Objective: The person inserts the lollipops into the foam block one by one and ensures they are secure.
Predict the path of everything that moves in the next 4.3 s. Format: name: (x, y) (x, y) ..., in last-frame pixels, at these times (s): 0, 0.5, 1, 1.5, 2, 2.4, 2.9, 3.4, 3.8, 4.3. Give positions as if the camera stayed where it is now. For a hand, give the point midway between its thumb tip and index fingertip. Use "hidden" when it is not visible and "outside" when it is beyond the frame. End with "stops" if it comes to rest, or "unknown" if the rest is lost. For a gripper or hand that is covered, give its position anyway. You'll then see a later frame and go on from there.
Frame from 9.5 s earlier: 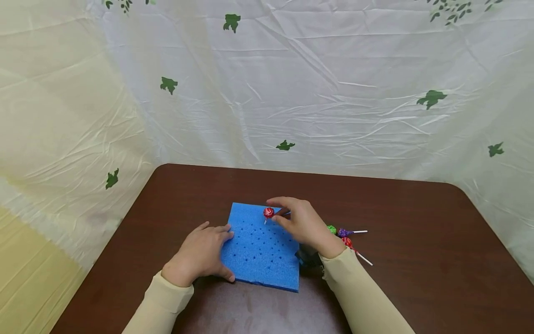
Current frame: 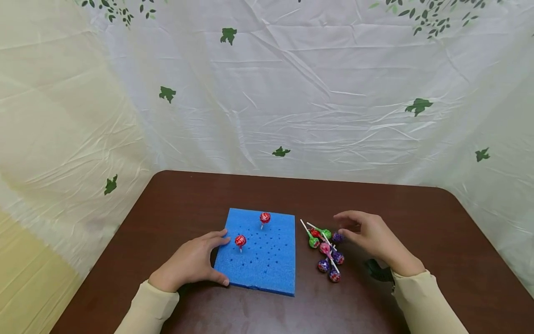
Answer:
purple lollipop: (338, 238) (338, 238) (337, 238) (338, 235) (339, 226) (340, 222) (337, 218) (311, 213) (294, 209) (289, 211)
right hand: (343, 224) (343, 229) (342, 234) (343, 232) (346, 225) (346, 221) (343, 218) (317, 214) (303, 210) (296, 212)

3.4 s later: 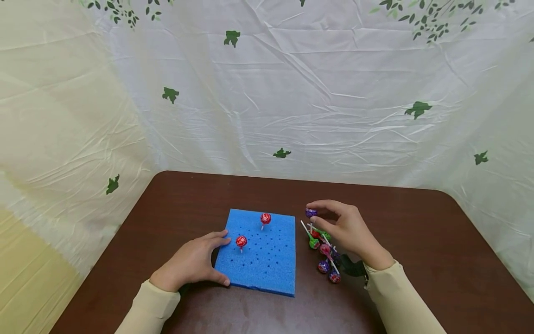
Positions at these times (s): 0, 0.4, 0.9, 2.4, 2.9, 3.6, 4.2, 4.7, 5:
purple lollipop: (311, 213) (295, 209) (291, 212) (288, 214) (285, 218) stops
right hand: (318, 215) (303, 211) (296, 213) (294, 213) (292, 217) (291, 221) (292, 218) (298, 215) (314, 209)

